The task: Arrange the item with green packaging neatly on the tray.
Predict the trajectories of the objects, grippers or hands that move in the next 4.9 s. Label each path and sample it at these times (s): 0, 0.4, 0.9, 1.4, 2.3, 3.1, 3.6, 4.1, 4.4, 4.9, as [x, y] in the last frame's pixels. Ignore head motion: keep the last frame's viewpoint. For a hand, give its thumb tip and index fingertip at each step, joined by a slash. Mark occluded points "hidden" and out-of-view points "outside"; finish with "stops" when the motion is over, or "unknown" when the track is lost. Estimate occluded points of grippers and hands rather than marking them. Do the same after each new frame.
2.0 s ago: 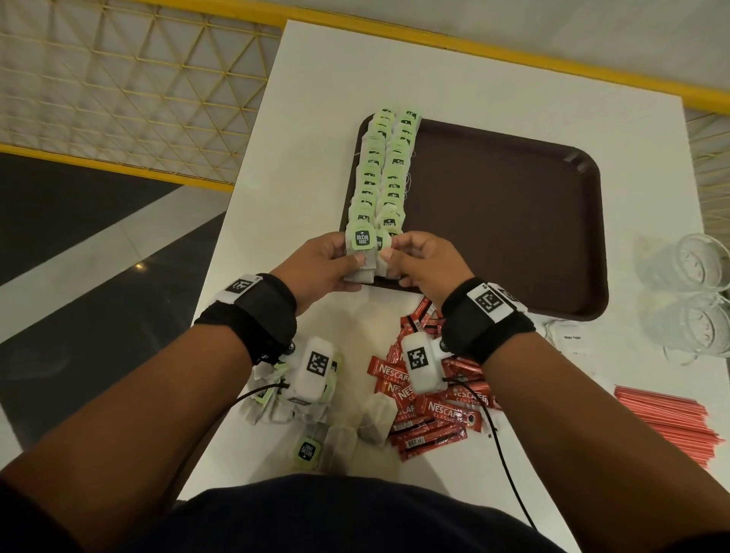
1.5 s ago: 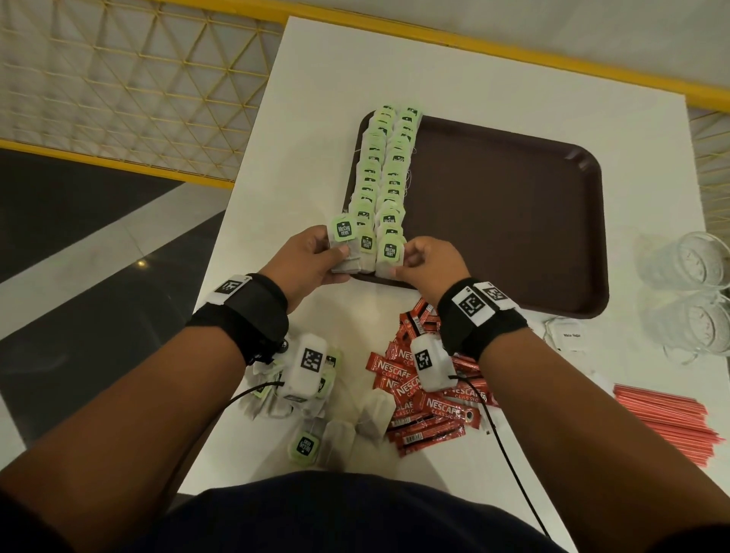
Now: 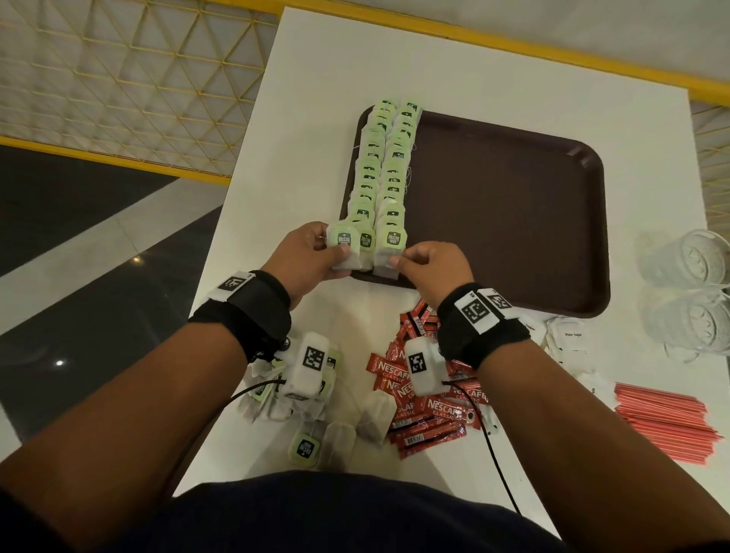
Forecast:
green-tagged tea bag: [344, 243] [348, 242] [362, 252] stops
green-tagged tea bag: hidden hidden [339, 238] [357, 215] [431, 127] [432, 120] stops
small bunch of green tea bags: hidden hidden hidden hidden [309, 373] [309, 373] [309, 373] [291, 372] [316, 369] [357, 304]
left hand: [347, 248]/[348, 239] [342, 247]/[341, 237] [335, 240]/[334, 241] [348, 219]/[348, 213] [344, 198]/[345, 185] [315, 237]/[318, 238] [271, 340]/[268, 315] [274, 347]/[263, 325] [271, 319]/[262, 329] [356, 275]/[359, 267]
right hand: [391, 256]/[396, 264] [386, 255]/[411, 259] [373, 247]/[377, 257] [376, 220]/[383, 233] [433, 127]/[434, 137] [382, 247]/[390, 249] [310, 396]/[326, 354] [315, 391]/[322, 361] [329, 374]/[327, 353] [360, 305]/[356, 283]

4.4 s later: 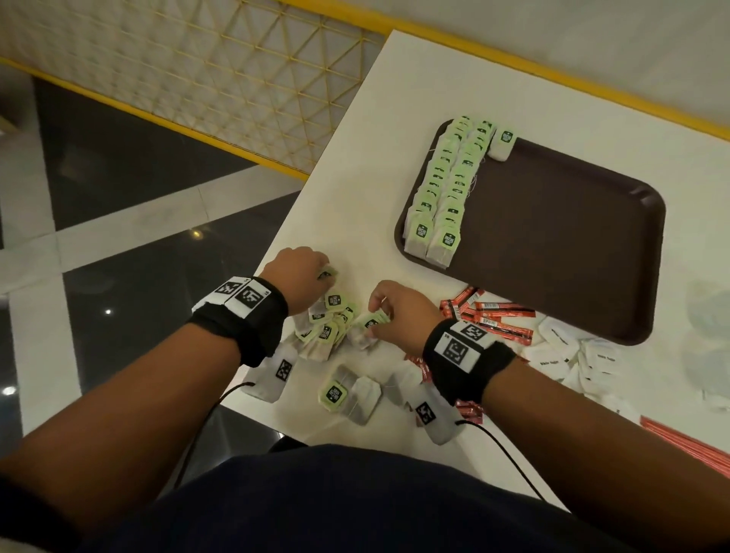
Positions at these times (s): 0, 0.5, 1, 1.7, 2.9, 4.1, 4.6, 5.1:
small bunch of green tea bags: [363, 319] [415, 263] [461, 178] [460, 144] [466, 131] [460, 133] [468, 130] [461, 137]
green-tagged tea bag: hidden hidden [467, 187] [498, 148] [509, 126] stops
green-tagged tea bag: hidden hidden hidden [457, 158] [473, 147] [496, 155] [504, 137] hidden
green-tagged tea bag: hidden hidden hidden hidden hidden [466, 149] [482, 151] [493, 162]
left hand: [330, 275]/[320, 283] [415, 247]/[417, 244] [471, 198]/[474, 175] [458, 162]/[463, 150] [469, 151]/[472, 141] [465, 150]/[460, 140] [468, 145]/[472, 141] [460, 145]/[461, 147]
right hand: [370, 333]/[373, 313] [415, 270]/[416, 251] [470, 190]/[487, 175] [502, 155]/[506, 154] [477, 152]/[481, 153] [511, 144]/[508, 148] [486, 153]/[491, 152] [498, 157]/[505, 161]

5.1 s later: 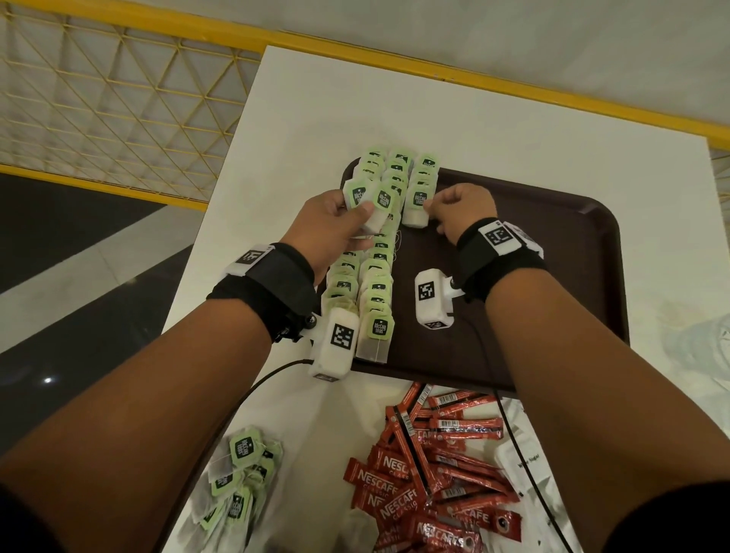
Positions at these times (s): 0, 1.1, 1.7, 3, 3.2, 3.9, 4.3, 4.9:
green-tagged tea bag: [381, 206] [419, 212] [422, 204] hidden hidden hidden hidden hidden
green-tagged tea bag: hidden [363, 207] [398, 212] [414, 219] stops
large bunch of green tea bags: [237, 485] [237, 485] [237, 485] [237, 485] [237, 485] [242, 482] [264, 465] [318, 436]
left hand: [369, 205]/[373, 201] [356, 203]/[368, 209] [384, 215]/[385, 213] [310, 375]/[318, 372] [257, 426]/[261, 417] [223, 471]/[224, 461] [259, 461]/[251, 419] [290, 427]/[284, 395]
right hand: [423, 199]/[431, 203] [419, 213]/[431, 213] [406, 221]/[408, 226] [349, 436]/[361, 427] [322, 518]/[325, 494] [250, 494]/[275, 442] [273, 474]/[278, 445] [326, 441]/[333, 401]

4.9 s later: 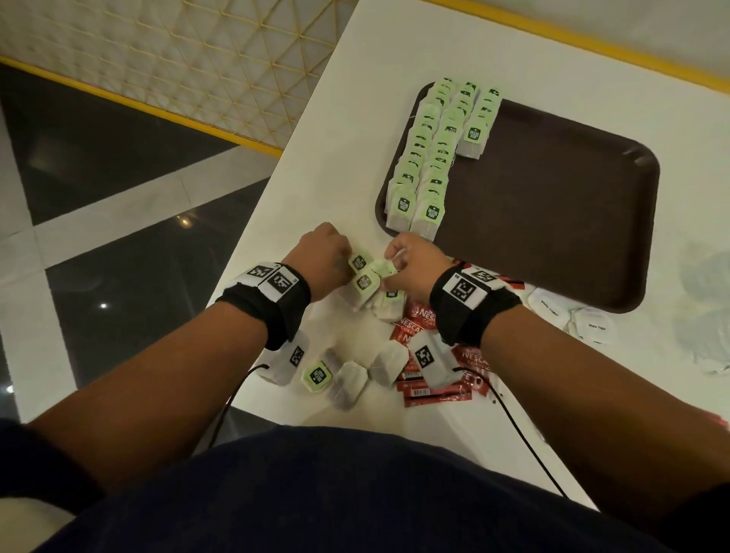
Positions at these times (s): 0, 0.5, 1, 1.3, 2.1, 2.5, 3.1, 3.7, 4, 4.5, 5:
large bunch of green tea bags: [373, 282] [393, 242] [424, 186] [427, 163] [422, 138] [419, 131] [429, 135] [424, 135] [419, 124] [428, 136] [419, 140]
green-tagged tea bag: hidden hidden hidden [446, 178] [471, 152] [471, 148] hidden hidden hidden hidden hidden
green-tagged tea bag: hidden hidden hidden hidden [441, 149] [437, 144] [463, 145] [467, 155] hidden hidden hidden
green-tagged tea bag: hidden hidden hidden hidden hidden hidden hidden [433, 140] [429, 141] [467, 155] [464, 162]
left hand: [350, 276]/[347, 255] [371, 221]/[373, 221] [441, 182]/[439, 169] [442, 158]/[437, 143] [437, 145]/[428, 128] [434, 138]/[422, 124] [448, 137]/[442, 127] [435, 134]/[435, 125] [439, 123]/[437, 116] [434, 141]/[438, 130] [435, 147]/[431, 135]
right hand: [378, 287]/[387, 260] [403, 260]/[411, 231] [428, 193]/[442, 166] [452, 173]/[466, 165] [476, 158]/[484, 151] [477, 150]/[485, 146] [463, 147]/[471, 152] [468, 151]/[483, 161] [438, 141]/[447, 155] [471, 162]/[477, 166] [466, 162]/[476, 170]

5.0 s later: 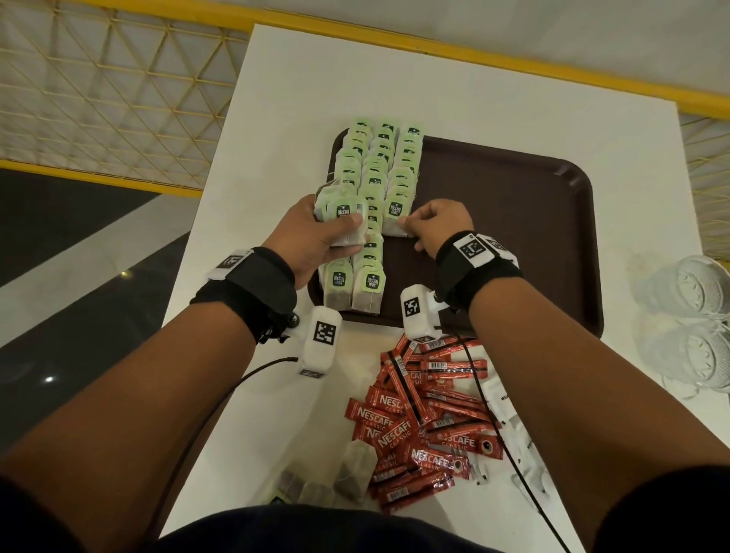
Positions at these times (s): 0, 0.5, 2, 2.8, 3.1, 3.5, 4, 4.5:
large bunch of green tea bags: [340, 212] [349, 215] [337, 226] [337, 223] [339, 229] [337, 231] [337, 231] [349, 232]
green-tagged tea bag: hidden [367, 219] [397, 232] hidden hidden hidden hidden hidden
green-tagged tea bag: hidden hidden hidden [356, 233] [398, 237] [398, 241] [397, 232] hidden
green-tagged tea bag: hidden hidden hidden hidden [348, 232] [345, 235] [345, 233] [381, 235]
left hand: [359, 216]/[353, 197] [358, 221]/[365, 203] [343, 223]/[350, 214] [356, 227]/[354, 213] [353, 238]/[358, 220] [348, 241]/[351, 221] [337, 237]/[347, 221] [363, 238]/[373, 227]
right hand: [398, 215]/[410, 223] [371, 217]/[378, 219] [404, 236]/[407, 239] [358, 237]/[368, 238] [398, 244]/[405, 243] [397, 243]/[408, 245] [397, 229]/[413, 231] [384, 241]/[390, 242]

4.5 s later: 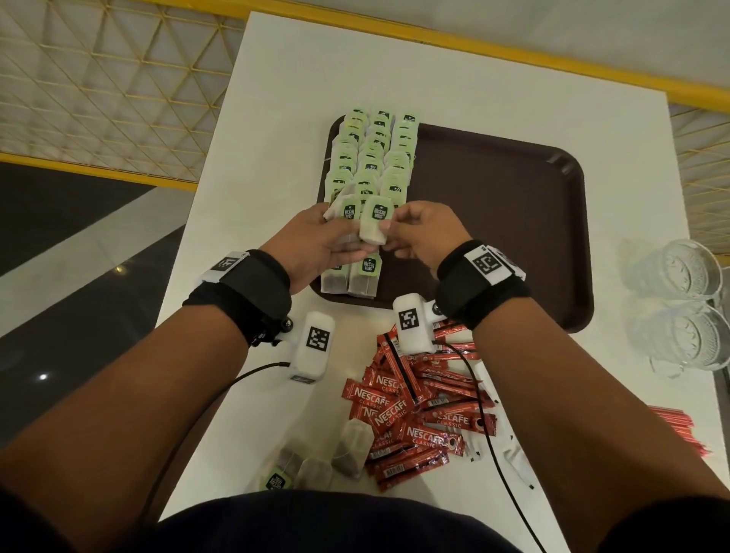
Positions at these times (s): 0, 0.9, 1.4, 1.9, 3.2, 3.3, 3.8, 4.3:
green-tagged tea bag: hidden [352, 252] [371, 230] [396, 238] hidden hidden hidden hidden
green-tagged tea bag: hidden hidden hidden [341, 218] [393, 246] [394, 245] [396, 267] [396, 267]
pair of green-tagged tea bags: [298, 471] [298, 471] [298, 471] [298, 471] [298, 471] [298, 471] [298, 471] [305, 436]
white tea bag: [352, 447] [352, 447] [352, 447] [352, 447] [352, 447] [352, 447] [352, 447] [367, 425]
left hand: [359, 221]/[369, 210] [353, 222]/[349, 222] [358, 213]/[358, 219] [344, 229]/[344, 229] [356, 249]/[351, 238] [352, 250]/[349, 238] [350, 381]/[340, 371] [317, 492]/[289, 434]
right hand: [380, 225]/[386, 226] [381, 220]/[377, 226] [377, 233]/[380, 230] [404, 233]/[406, 231] [399, 253]/[406, 256] [397, 253]/[406, 256] [369, 390]/[375, 383] [348, 456]/[349, 411]

